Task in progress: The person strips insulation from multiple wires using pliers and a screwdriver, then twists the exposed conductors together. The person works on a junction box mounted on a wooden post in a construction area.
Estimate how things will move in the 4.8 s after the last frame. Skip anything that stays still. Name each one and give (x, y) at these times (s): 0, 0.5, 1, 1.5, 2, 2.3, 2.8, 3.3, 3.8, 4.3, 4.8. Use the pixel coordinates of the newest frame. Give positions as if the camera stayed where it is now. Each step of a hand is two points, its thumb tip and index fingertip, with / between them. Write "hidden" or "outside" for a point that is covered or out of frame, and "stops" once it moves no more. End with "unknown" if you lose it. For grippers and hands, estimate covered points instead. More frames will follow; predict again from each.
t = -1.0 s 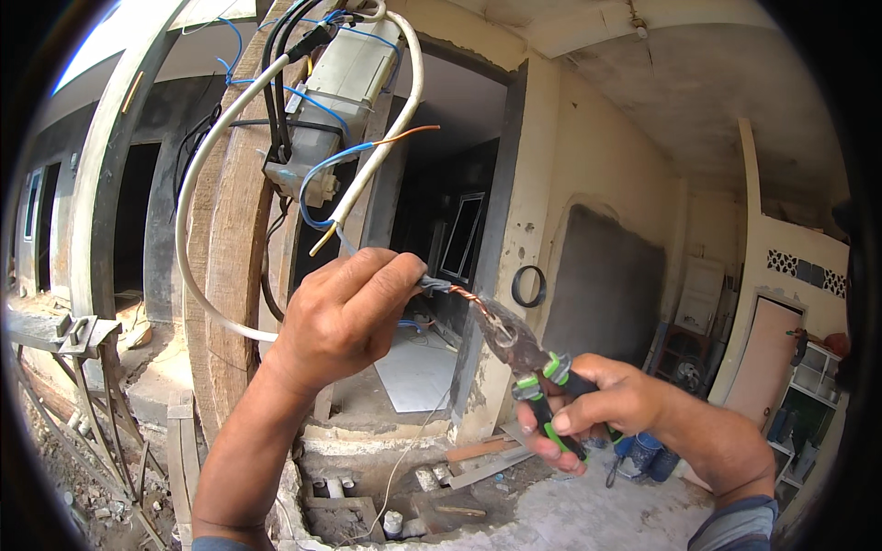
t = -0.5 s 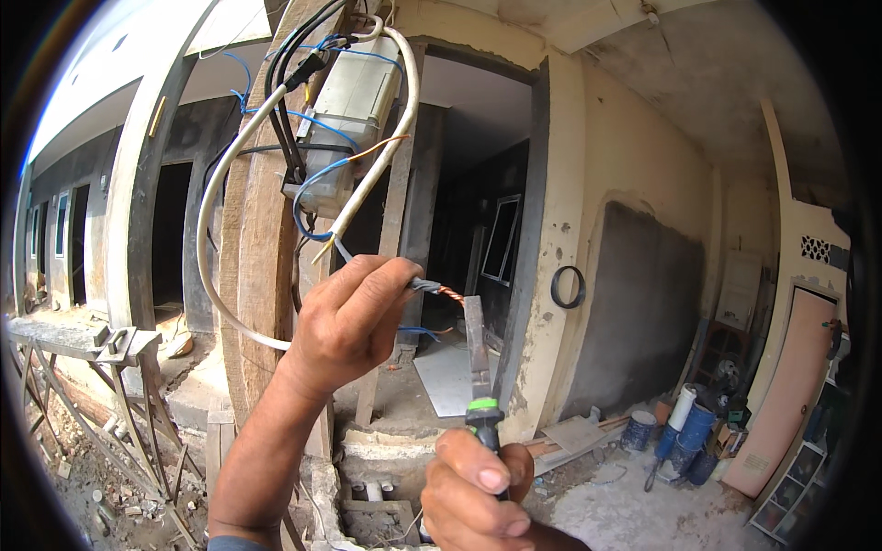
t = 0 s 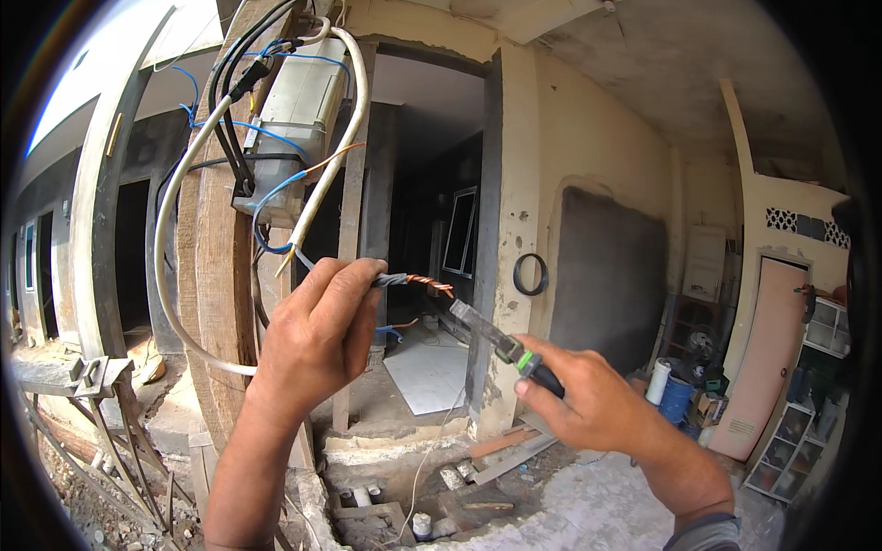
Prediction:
pliers with green and black handles: (521, 358) (521, 328) (519, 358) (477, 419) (441, 398) (456, 348) (451, 344) (432, 354) (431, 373) (475, 314) (462, 309)
twisted gray wires with copper ends: (391, 280) (394, 283) (396, 295) (386, 305) (388, 272) (395, 268) (395, 268) (382, 274) (394, 256) (422, 259) (422, 262)
left hand: (369, 293)/(377, 265) (367, 296)/(378, 271) (369, 303)/(377, 280) (359, 301)/(369, 279) (368, 280)/(378, 254) (375, 278)/(386, 255) (370, 278)/(382, 255) (367, 287)/(373, 267) (379, 269)/(382, 258) (403, 275)/(405, 259) (407, 278)/(405, 262)
right hand: (522, 389)/(519, 345) (532, 354)/(527, 299) (527, 395)/(512, 375) (526, 463)/(486, 488) (433, 433)/(403, 404) (443, 378)/(453, 337) (436, 360)/(446, 337) (435, 417)/(403, 407) (444, 416)/(385, 422) (471, 371)/(460, 354) (454, 361)/(449, 347)

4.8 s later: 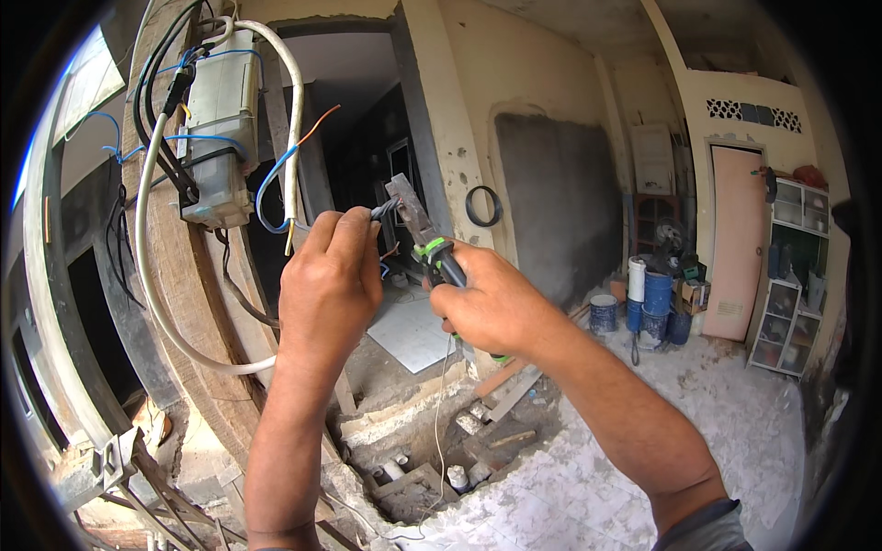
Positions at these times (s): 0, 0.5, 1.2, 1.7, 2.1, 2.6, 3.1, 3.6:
pliers with green and black handles: (431, 247) (431, 257) (434, 260) (495, 244) (470, 237) (470, 223) (491, 235) (487, 232)
twisted gray wires with copper ends: (380, 211) (385, 214) (377, 220) (370, 224) (366, 232) stops
left hand: (370, 231)/(364, 216) (373, 236)/(370, 223) (366, 241)/(361, 222) (355, 249)/(352, 227) (345, 250)/(350, 229) (352, 254)/(354, 229) (349, 248)/(352, 224) (347, 248)/(347, 226)
right hand: (439, 298)/(430, 287) (433, 320)/(411, 296) (433, 304)/(434, 300) (504, 252)/(485, 212) (488, 269)/(496, 270) (501, 245)/(488, 241) (523, 266)/(518, 276) (527, 266)/(530, 268)

